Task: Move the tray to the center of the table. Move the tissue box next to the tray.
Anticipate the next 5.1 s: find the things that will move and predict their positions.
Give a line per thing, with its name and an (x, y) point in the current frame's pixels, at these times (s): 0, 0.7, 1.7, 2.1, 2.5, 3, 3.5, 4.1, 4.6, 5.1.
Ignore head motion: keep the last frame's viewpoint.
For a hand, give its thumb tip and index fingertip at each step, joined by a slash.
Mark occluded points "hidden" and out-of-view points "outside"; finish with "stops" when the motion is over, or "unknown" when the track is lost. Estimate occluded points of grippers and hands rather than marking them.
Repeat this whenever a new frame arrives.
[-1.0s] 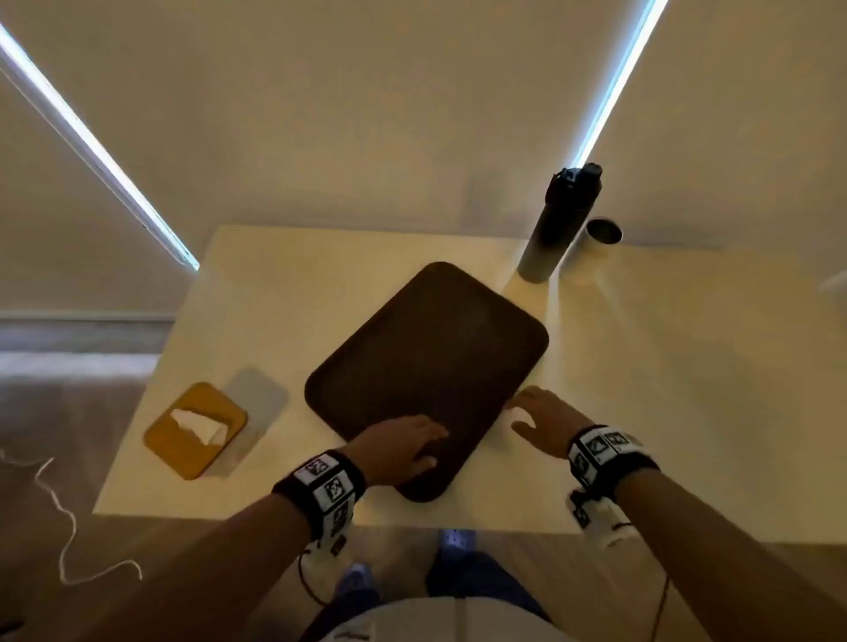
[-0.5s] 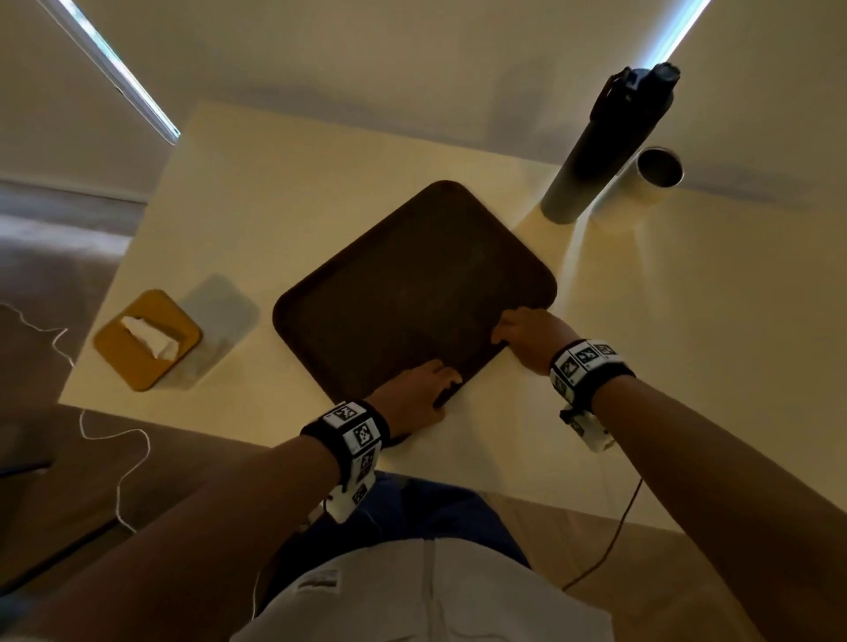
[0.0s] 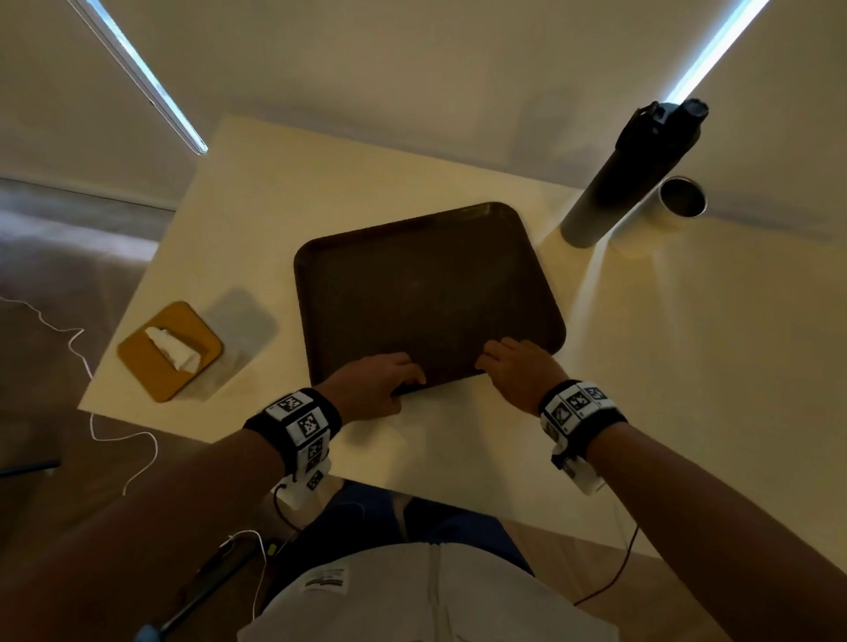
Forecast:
dark brown tray: (426, 299) (409, 253) (414, 251) (422, 237) (422, 239) (420, 235) (430, 237) stops
tissue box with wooden lid: (171, 351) (171, 351) (171, 351) (171, 351) (171, 351) (171, 351) (171, 351) (173, 350) (199, 216) (242, 141)
left hand: (398, 400)/(420, 380) (334, 321)/(358, 307) (307, 311)/(295, 273) (318, 293)/(304, 258) (314, 294)/(301, 254) (310, 280)/(291, 239) (159, 377)/(153, 308) (135, 387)/(162, 311) (164, 251)/(187, 191) (211, 162)/(236, 125)
right hand: (499, 378)/(482, 366) (435, 343)/(423, 330) (467, 352)/(508, 313) (473, 335)/(513, 296) (470, 336)/(509, 297) (455, 322)/(498, 274) (243, 368)/(248, 309) (180, 391)/(205, 316) (208, 254)/(225, 191) (248, 175)/(272, 123)

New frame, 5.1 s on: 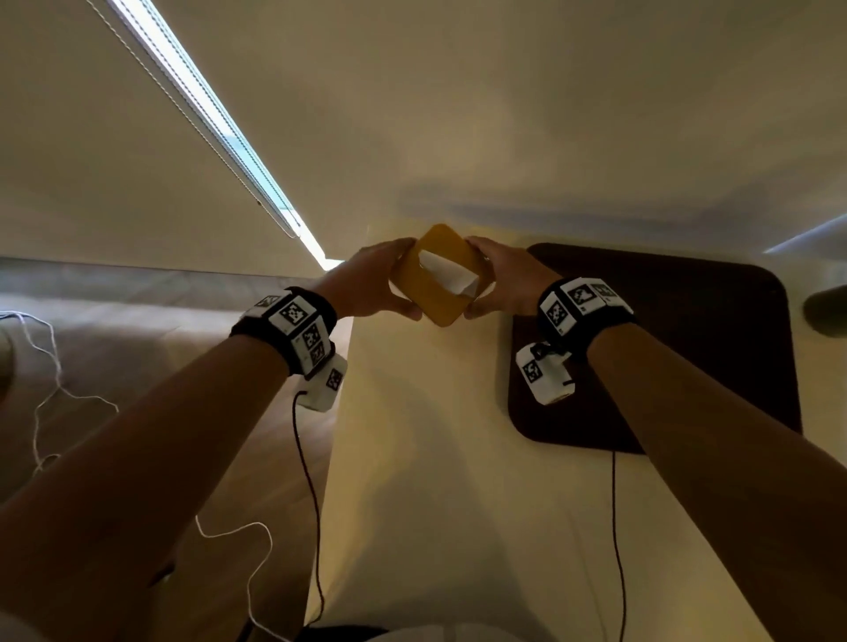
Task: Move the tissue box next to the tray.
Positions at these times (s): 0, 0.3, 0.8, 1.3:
left hand: (430, 318)/(420, 249) (426, 307)/(425, 246) (407, 301)/(419, 244) (409, 300)/(410, 251)
right hand: (463, 320)/(466, 242) (468, 308)/(471, 236) (421, 327)/(482, 269) (442, 311)/(488, 234)

